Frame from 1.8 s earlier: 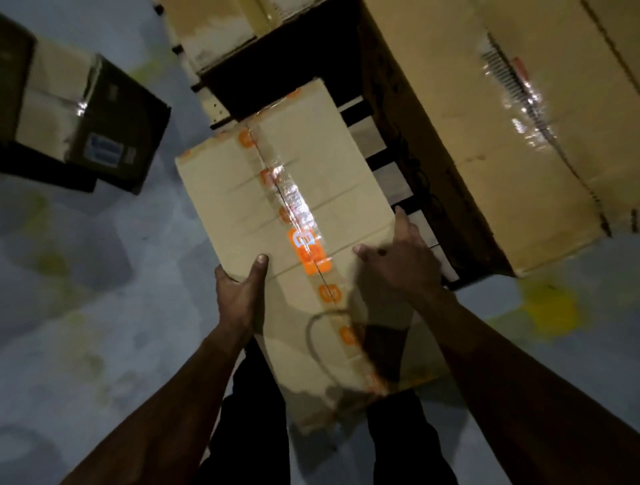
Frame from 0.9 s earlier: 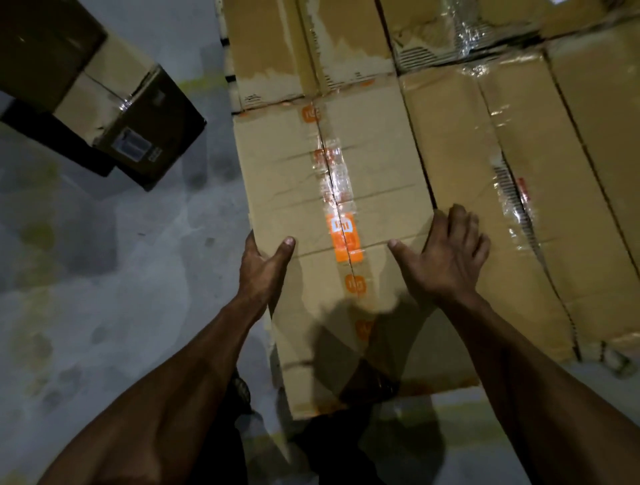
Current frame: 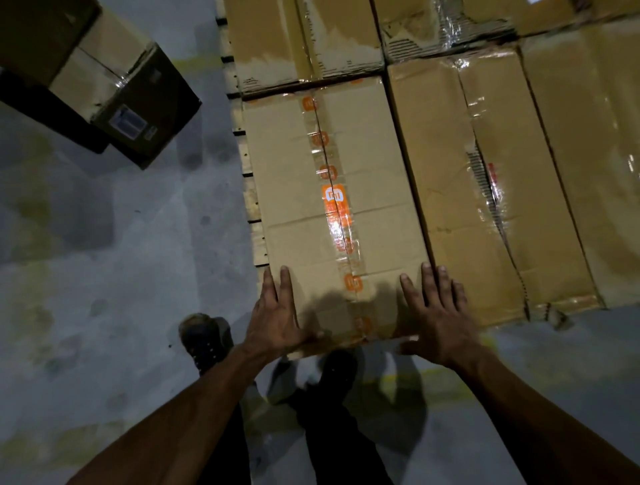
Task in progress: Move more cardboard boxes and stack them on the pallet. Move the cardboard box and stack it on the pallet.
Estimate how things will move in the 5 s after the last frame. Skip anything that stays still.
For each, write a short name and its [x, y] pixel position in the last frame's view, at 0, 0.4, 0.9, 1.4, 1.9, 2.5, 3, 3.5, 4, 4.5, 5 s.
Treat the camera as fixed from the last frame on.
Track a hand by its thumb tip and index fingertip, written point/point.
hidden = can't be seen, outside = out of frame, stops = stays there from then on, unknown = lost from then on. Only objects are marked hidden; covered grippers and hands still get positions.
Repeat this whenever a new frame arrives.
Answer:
left hand: [328, 329]/[278, 264] [326, 329]/[279, 264] [329, 353]/[291, 282] [243, 360]/[232, 325] unknown
right hand: [394, 351]/[408, 272] [397, 337]/[407, 274] [415, 328]/[412, 278] [329, 397]/[341, 358] unknown

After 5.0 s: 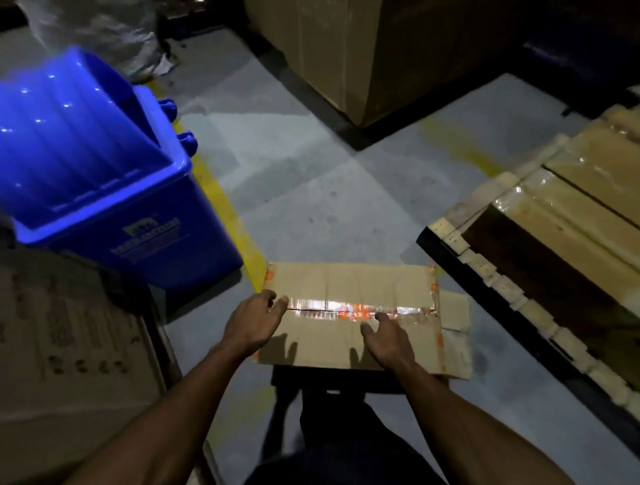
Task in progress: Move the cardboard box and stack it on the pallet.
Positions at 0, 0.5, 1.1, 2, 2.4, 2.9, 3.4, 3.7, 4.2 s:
cardboard box with orange-logo tape: [350, 315] [350, 315] [349, 321] [357, 283] [380, 206] [415, 131] [446, 73] [478, 59] [576, 31]
left hand: [284, 296]/[276, 296] [316, 258]/[311, 239] [339, 289]/[334, 271] [349, 232]/[330, 225] [355, 139]/[333, 145] [406, 59]/[384, 79] [444, 1]/[424, 23] outside/[456, 10] outside
right hand: [363, 323]/[376, 316] [351, 318]/[380, 332] [344, 335]/[360, 377] [369, 292]/[399, 327] [409, 204]/[450, 234] [442, 102]/[474, 135] [480, 32]/[509, 60] [515, 22]/[540, 51] outside

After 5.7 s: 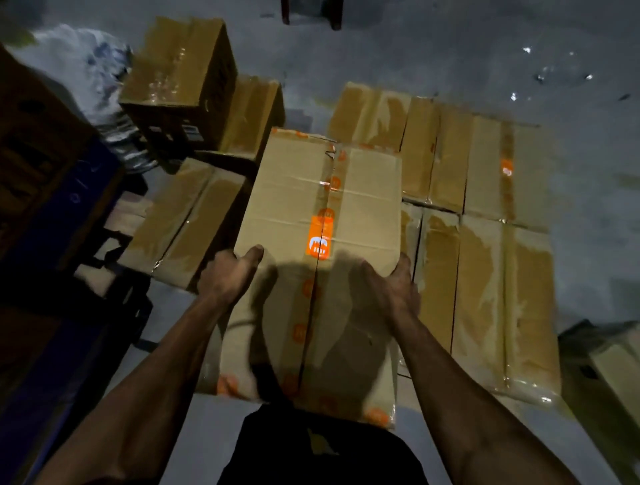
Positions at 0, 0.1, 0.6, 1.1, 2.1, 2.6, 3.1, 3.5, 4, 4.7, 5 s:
cardboard box with orange-logo tape: [315, 268] [317, 270] [329, 261] [333, 238] [343, 216] [342, 220] [338, 219] [329, 236] stops
left hand: [258, 244]/[244, 267] [259, 237]/[246, 258] [284, 230]/[267, 243] [274, 270]/[267, 249] [262, 311]/[260, 288] [260, 315]/[258, 291] [257, 328]/[256, 304] [307, 378]/[309, 359] [451, 407]/[448, 388] outside outside
right hand: [362, 258]/[396, 250] [357, 253]/[392, 249] [347, 247]/[381, 238] [330, 299]/[357, 279] [340, 335]/[357, 306] [341, 342]/[359, 311] [337, 359]/[353, 335] [390, 437]/[405, 415] outside outside outside

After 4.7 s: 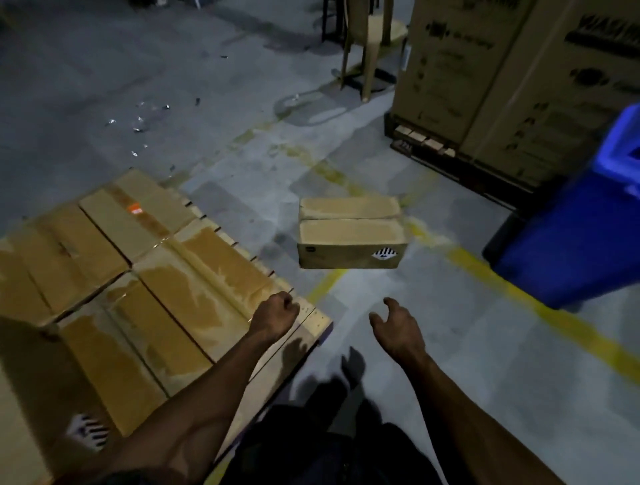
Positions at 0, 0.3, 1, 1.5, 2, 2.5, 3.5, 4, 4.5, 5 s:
plain cardboard box with clear tape: [351, 232] [351, 232] [351, 232] [351, 232] [351, 232] [344, 239] [357, 241] [364, 203] [377, 219] [326, 300]
left hand: [294, 305]/[291, 302] [338, 243]/[328, 240] [338, 134]/[323, 157] [346, 145]/[335, 166] [368, 151]/[363, 174] [356, 222]/[354, 241] [367, 220]/[368, 241] [402, 167]/[406, 193] [457, 160]/[455, 208] [386, 270]/[394, 311]
right hand: [372, 312]/[388, 299] [407, 238]/[419, 228] [366, 126]/[370, 119] [352, 125]/[339, 122] [357, 136]/[338, 131] [352, 202]/[337, 194] [357, 200]/[339, 197] [368, 136]/[344, 139] [395, 125]/[359, 130] [326, 206]/[292, 202]

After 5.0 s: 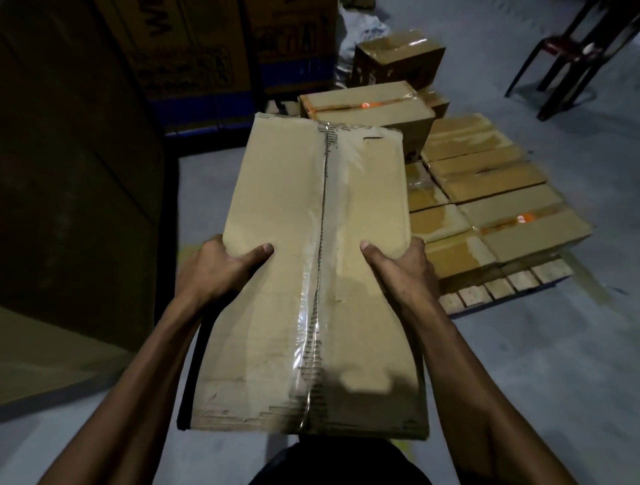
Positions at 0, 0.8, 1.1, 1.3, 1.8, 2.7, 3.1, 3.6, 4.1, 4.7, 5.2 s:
plain cardboard box with clear tape: [317, 275] [332, 150] [337, 134] [347, 133] [365, 145] [382, 165] [380, 156] [381, 153] [387, 151] [393, 151] [395, 154]
left hand: [269, 243]/[244, 248] [311, 100]/[303, 112] [324, 80]/[321, 97] [340, 77]/[330, 97] [360, 106]/[352, 105] [367, 144]/[371, 128] [333, 147]/[345, 133] [313, 155]/[339, 136] [320, 149]/[341, 134] [324, 147]/[341, 136] [323, 153]/[337, 145]
right hand: [365, 240]/[402, 240] [369, 117]/[396, 137] [370, 104]/[399, 131] [382, 107]/[408, 136] [392, 127]/[415, 156] [394, 163]/[416, 183] [345, 170]/[372, 179] [328, 181]/[357, 173] [335, 180]/[365, 172] [343, 181]/[373, 172] [343, 187]/[379, 182]

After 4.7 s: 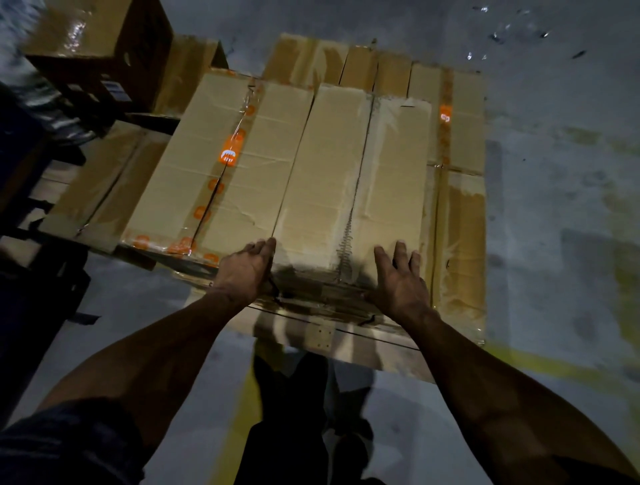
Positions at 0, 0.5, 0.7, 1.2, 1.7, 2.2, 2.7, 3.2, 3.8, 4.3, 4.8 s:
plain cardboard box with clear tape: [355, 188] [355, 187] [355, 190] [352, 190] [352, 191] [347, 200] [346, 189] stops
left hand: [274, 277]/[270, 237] [277, 282]/[272, 249] [275, 285]/[268, 252] [286, 284]/[278, 255] [283, 286]/[275, 265] [234, 264]/[231, 260] [174, 222]/[133, 204] [172, 222]/[128, 203] [174, 227]/[131, 205] [177, 223]/[132, 201] [155, 232]/[134, 213]
right hand: [364, 293]/[381, 243] [370, 297]/[399, 245] [369, 302]/[397, 250] [364, 303]/[394, 249] [369, 305]/[396, 250] [325, 300]/[341, 285] [243, 258]/[262, 254] [236, 254]/[261, 259] [229, 283]/[261, 255] [260, 291]/[269, 254] [218, 280]/[237, 268]

